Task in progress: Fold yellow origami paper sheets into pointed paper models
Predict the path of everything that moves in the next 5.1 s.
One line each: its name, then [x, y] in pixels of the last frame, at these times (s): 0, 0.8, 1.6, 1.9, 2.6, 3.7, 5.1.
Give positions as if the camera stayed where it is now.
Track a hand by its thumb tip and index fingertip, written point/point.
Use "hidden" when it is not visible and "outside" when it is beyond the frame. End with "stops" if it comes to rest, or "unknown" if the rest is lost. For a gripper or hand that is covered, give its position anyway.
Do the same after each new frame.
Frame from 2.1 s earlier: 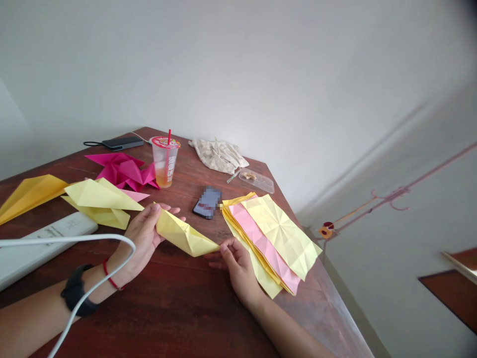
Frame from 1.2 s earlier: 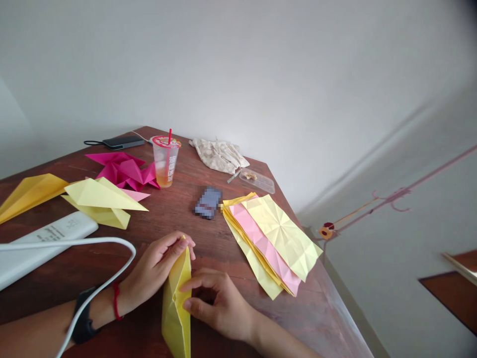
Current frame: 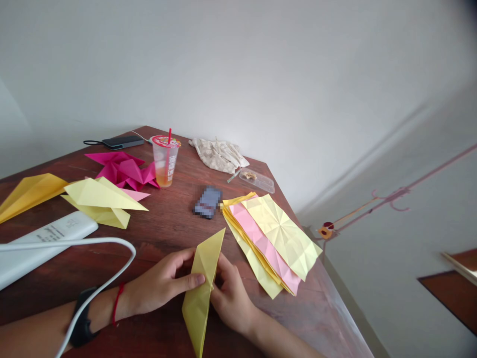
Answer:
yellow folded origami boat: [201, 290] [198, 289] [202, 293] [198, 303] [201, 300] [201, 282] [203, 271]
left hand: [208, 277]/[216, 259] [201, 259]/[197, 277] [201, 255]/[196, 270] [205, 274]/[195, 285] [198, 249]/[204, 254] [204, 273]/[203, 268] [205, 292]/[197, 301]
right hand: [199, 277]/[199, 272] [199, 271]/[197, 280] [202, 275]/[215, 300] [194, 295]/[216, 310] [193, 297]/[213, 309] [205, 265]/[206, 285] [207, 260]/[211, 272]

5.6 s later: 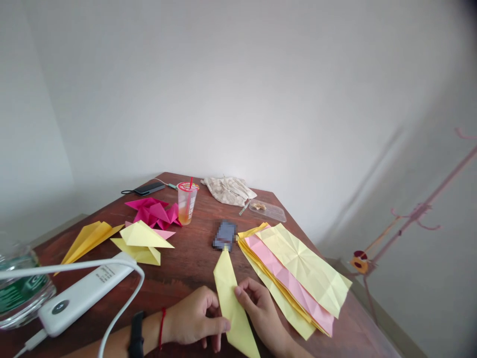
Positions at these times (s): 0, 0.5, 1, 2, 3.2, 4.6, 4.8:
yellow folded origami boat: [233, 303] [229, 262] [173, 213] [169, 233] stops
creased yellow paper sheet: [302, 261] [302, 261] [302, 261] [302, 261] [313, 267] [257, 321] [263, 323]
left hand: [236, 326]/[225, 340] [225, 282]/[223, 299] [229, 327]/[224, 344] [230, 321]/[217, 334] [228, 303]/[216, 319] [231, 313]/[244, 284] [230, 306]/[241, 294]
right hand: [235, 290]/[237, 303] [237, 285]/[238, 300] [179, 227]/[185, 227] [236, 298]/[235, 315] [278, 281]/[284, 264] [262, 297]/[251, 303] [274, 289]/[262, 293]

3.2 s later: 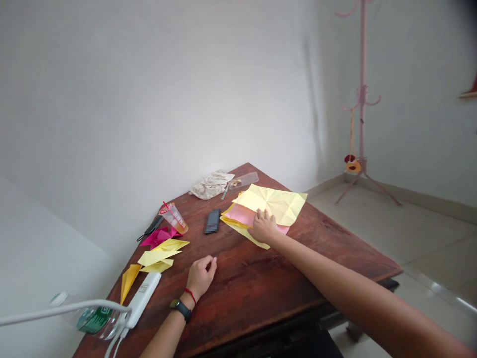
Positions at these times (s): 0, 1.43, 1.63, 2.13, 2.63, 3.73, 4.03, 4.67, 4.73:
creased yellow paper sheet: [272, 204] [234, 259] [237, 258] [243, 260] [243, 258] [224, 247] [220, 247] [217, 240] [219, 238]
left hand: [215, 260]/[212, 273] [218, 264]/[218, 244] [217, 261]/[221, 251] [215, 260]/[219, 252] [218, 260]/[219, 254] [205, 250]/[205, 237] [202, 248]/[204, 240] [203, 250]/[207, 245] [201, 251]/[207, 244]
right hand: [249, 228]/[254, 214] [222, 245]/[222, 252] [227, 236]/[225, 242] [240, 218]/[248, 232] [244, 221]/[255, 235] [233, 242]/[238, 243] [217, 236]/[219, 236] [220, 238]/[222, 236] [220, 237]/[222, 235]

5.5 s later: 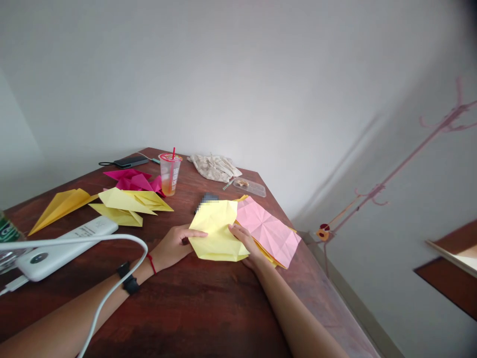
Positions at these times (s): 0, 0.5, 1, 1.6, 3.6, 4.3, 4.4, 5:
creased yellow paper sheet: [218, 231] [209, 218] [208, 230] [208, 245] stops
left hand: [204, 244]/[209, 237] [200, 226]/[199, 226] [199, 224]/[204, 225] [198, 223]/[204, 226] [201, 222]/[204, 234] [204, 223]/[202, 235] [206, 222]/[205, 235] [209, 221]/[209, 235]
right hand: [229, 226]/[224, 230] [235, 226]/[224, 220] [225, 231]/[223, 234] [226, 230]/[223, 241] [223, 233]/[225, 245] [224, 229]/[231, 246] [224, 230]/[231, 246] [223, 232]/[225, 245]

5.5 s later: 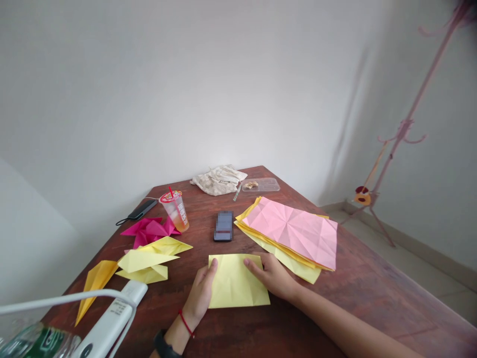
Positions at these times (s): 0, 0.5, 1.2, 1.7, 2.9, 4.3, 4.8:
creased yellow paper sheet: [237, 281] [236, 279] [242, 263] [236, 259] [233, 255] [244, 306] [249, 272]
left hand: [220, 258]/[229, 270] [218, 258]/[229, 269] [226, 264]/[231, 270] [219, 258]/[223, 262] [211, 255]/[225, 250] [227, 298]/[231, 262] unknown
right hand: [244, 261]/[250, 273] [242, 263]/[254, 275] [251, 250]/[264, 267] [256, 246]/[260, 261] [257, 245]/[257, 253] [246, 270]/[246, 255] [259, 259]/[255, 250]

